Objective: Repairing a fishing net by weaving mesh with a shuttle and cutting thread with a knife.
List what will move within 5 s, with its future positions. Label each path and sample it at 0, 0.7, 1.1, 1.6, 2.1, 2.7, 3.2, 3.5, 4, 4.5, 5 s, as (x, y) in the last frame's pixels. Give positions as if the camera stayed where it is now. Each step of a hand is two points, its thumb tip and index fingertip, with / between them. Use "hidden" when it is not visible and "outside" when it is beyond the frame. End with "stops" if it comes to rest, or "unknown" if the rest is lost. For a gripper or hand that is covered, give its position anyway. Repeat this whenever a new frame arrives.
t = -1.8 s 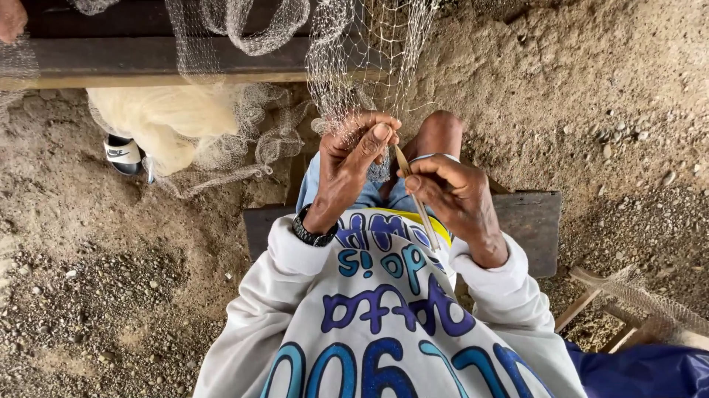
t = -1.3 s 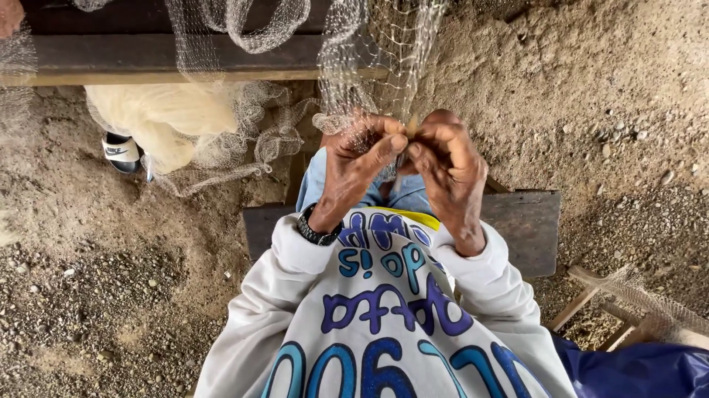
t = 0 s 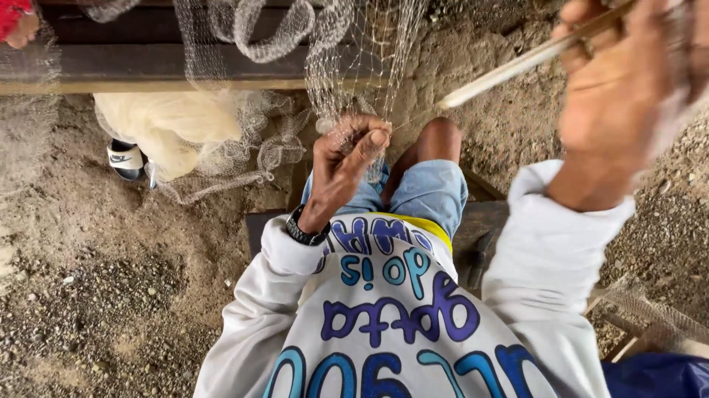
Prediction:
white mesh fishing net: (357, 69) (356, 63) (347, 59) (362, 57) (387, 44) (384, 45) (381, 48) (379, 49) (383, 51) stops
wooden netting shuttle: (532, 57) (608, 78) (511, 131) (430, 93) (457, 119) (449, 121) (446, 123) (448, 122) stops
left hand: (382, 135)/(391, 131) (378, 132)/(385, 122) (368, 127)/(376, 120) (373, 126)/(386, 125) (382, 117)/(389, 115) (395, 113)/(401, 101) (393, 119)/(400, 103) (378, 108)/(398, 103) (381, 109)/(403, 112) (384, 109)/(402, 114) (381, 111)/(399, 121)
right hand: outside (681, 41)/(659, 14) (541, 72)/(530, 60) (425, 50)/(423, 49) (452, 86)/(452, 80) (439, 76)/(430, 97) (434, 79)/(427, 99) (439, 75)/(434, 95) (445, 87)/(446, 83) stops

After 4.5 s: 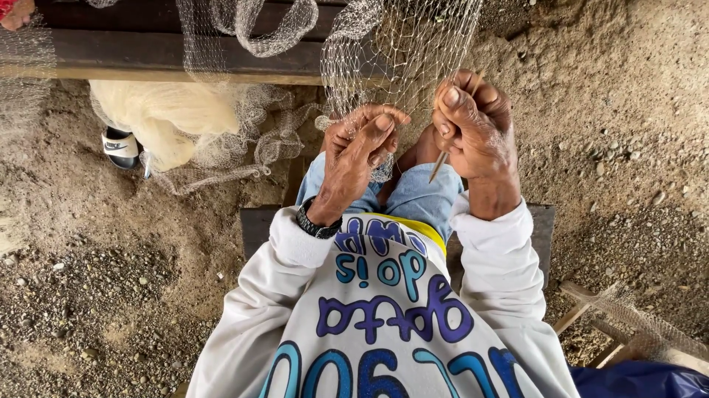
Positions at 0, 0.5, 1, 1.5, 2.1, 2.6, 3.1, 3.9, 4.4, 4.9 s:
white mesh fishing net: (390, 60) (390, 62) (392, 65) (393, 66) (392, 66) (370, 70) (369, 71) (366, 69) (356, 70) (366, 75)
wooden netting shuttle: (454, 130) (456, 133) (459, 128) (461, 124) (460, 124) (484, 144) (610, 111) (573, 75) (566, 218) (492, 184)
left hand: (387, 119)/(405, 123) (383, 121)/(401, 130) (385, 120)/(403, 129) (388, 121)/(405, 128) (390, 122)/(407, 127) (383, 122)/(405, 124) (385, 128)/(403, 133) (395, 152)/(389, 134) (385, 146)/(384, 134) (385, 138)/(398, 134)
right hand: (450, 97)/(451, 94) (453, 99)/(456, 95) (455, 94)/(456, 90) (458, 95)/(461, 86) (457, 93)/(459, 94) (534, 95)/(502, 97) (629, 73)/(608, 56) (601, 12)/(602, 21) (545, 159)/(563, 174) (374, 235)/(368, 216)

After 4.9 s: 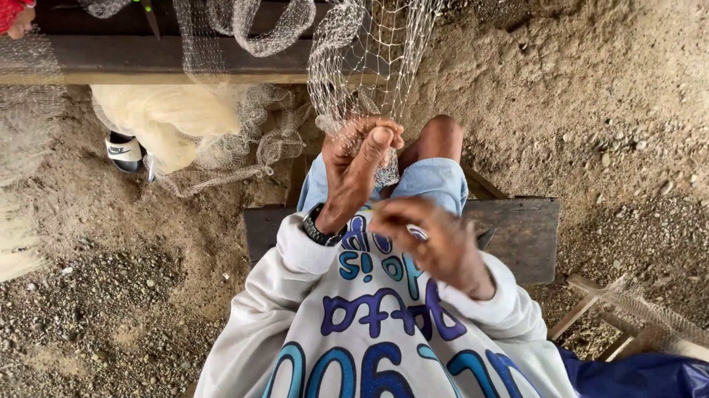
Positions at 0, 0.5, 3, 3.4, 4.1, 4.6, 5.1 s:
white mesh fishing net: (363, 69) (359, 67) (362, 68) (344, 65) (346, 67) (358, 73) (370, 75)
wooden netting shuttle: (494, 176) (420, 145) hidden (563, 33) (585, 117) (610, 128) (533, 138)
left hand: (385, 132)/(397, 128) (376, 129)/(393, 123) (379, 140)/(377, 143) (371, 131)/(376, 128) (368, 132)/(376, 135) (379, 139)/(383, 145) (356, 147)/(401, 162)
right hand: (376, 230)/(369, 211) (422, 153)/(418, 145) unknown

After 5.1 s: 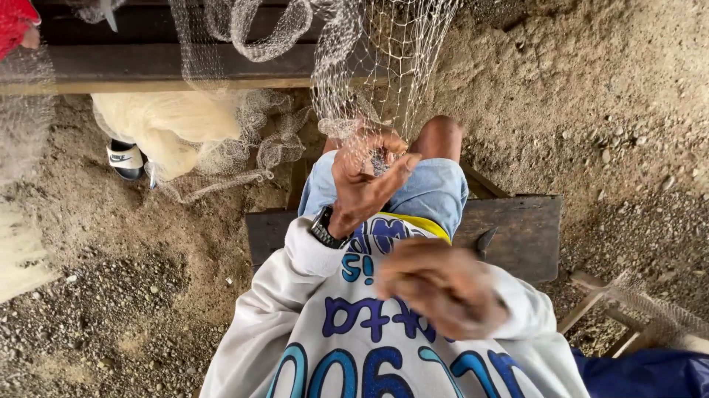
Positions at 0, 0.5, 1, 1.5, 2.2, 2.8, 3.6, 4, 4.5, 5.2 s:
white mesh fishing net: (371, 75) (374, 74) (376, 75) (385, 73) (371, 64) (335, 53) (313, 53) (312, 56) (327, 62) (354, 55)
wooden netting shuttle: (535, 132) (475, 141) (419, 149) (429, 123) (523, 266) (529, 148) (434, 162) (405, 167) (409, 80) (443, 109)
left hand: (359, 147)/(403, 160) (389, 141)/(401, 141) (391, 140)/(402, 140) (408, 135)/(414, 137) (407, 138)/(402, 126) (366, 117)/(369, 110) (335, 115)/(341, 102) (334, 120)/(342, 108) (343, 130)/(356, 126) (352, 118)/(366, 113)
right hand: (407, 279)/(385, 271) (436, 150)/(441, 146) (418, 148)/(419, 139) (424, 141)/(420, 129) (582, 289)/(530, 277) (568, 124)/(558, 117) (410, 193)/(393, 169) (411, 193)/(402, 166) (417, 36)/(370, 32) (419, 90)/(415, 86)

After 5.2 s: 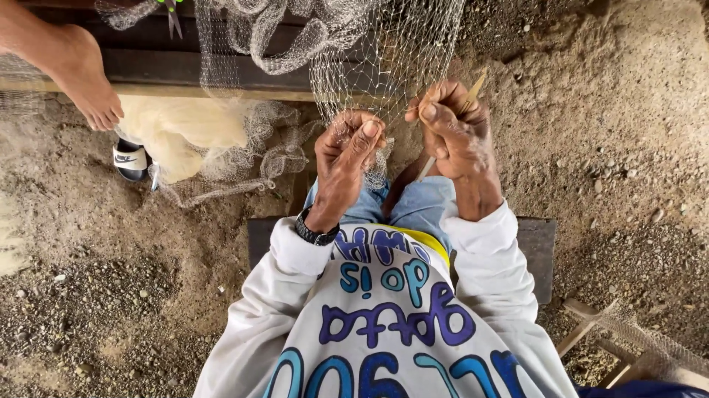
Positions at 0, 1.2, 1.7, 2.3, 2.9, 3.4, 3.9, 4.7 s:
white mesh fishing net: (374, 69) (398, 72) (401, 72) (393, 67) (373, 60) (380, 60) (384, 65) (396, 62)
wooden netting shuttle: (452, 124) (462, 135) (468, 137) (463, 134) (456, 120) (457, 114) (461, 128) (477, 129)
left hand: (369, 125)/(382, 122) (365, 114)/(394, 112) (418, 120)/(422, 114) (411, 114)/(415, 110) (401, 119)/(401, 113) (399, 121)/(395, 121) (398, 129)/(393, 116) (420, 122)/(420, 111)
right hand: (431, 105)/(428, 101) (427, 115)/(430, 118) (436, 115)/(436, 118) (435, 113)/(431, 113) (442, 93)/(425, 95) (430, 96)/(423, 103) (432, 108)/(426, 113) (450, 107)/(442, 112)

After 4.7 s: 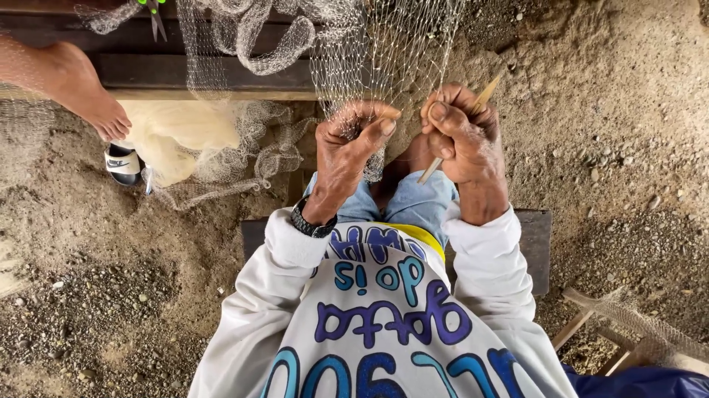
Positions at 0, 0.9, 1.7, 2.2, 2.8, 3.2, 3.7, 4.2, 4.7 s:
white mesh fishing net: (377, 62) (363, 61) (297, 42) (384, 63) (384, 68) (383, 64) (392, 62) (396, 58) (398, 58)
wooden netting shuttle: (461, 128) (469, 136) (382, 111) hidden hidden hidden hidden hidden hidden
small dark-handled knife: hidden hidden (476, 191) (480, 255) (478, 215) (468, 153) (453, 124) (447, 105) (445, 104)
left hand: (401, 124)/(402, 111) (382, 125)/(398, 115) (354, 101)/(350, 89) (406, 115)/(412, 111) (382, 124)/(387, 121) (380, 126)/(385, 121) (383, 128)/(389, 122) (385, 131)/(391, 124) (390, 135)/(399, 126)
right hand: (435, 105)/(428, 110) (465, 106)/(445, 109) (480, 189)/(489, 191) (474, 267)/(488, 271) (509, 192)/(480, 182) (478, 145)/(448, 146) (439, 133)/(441, 112) (445, 114)/(434, 119) (453, 110)/(436, 123)

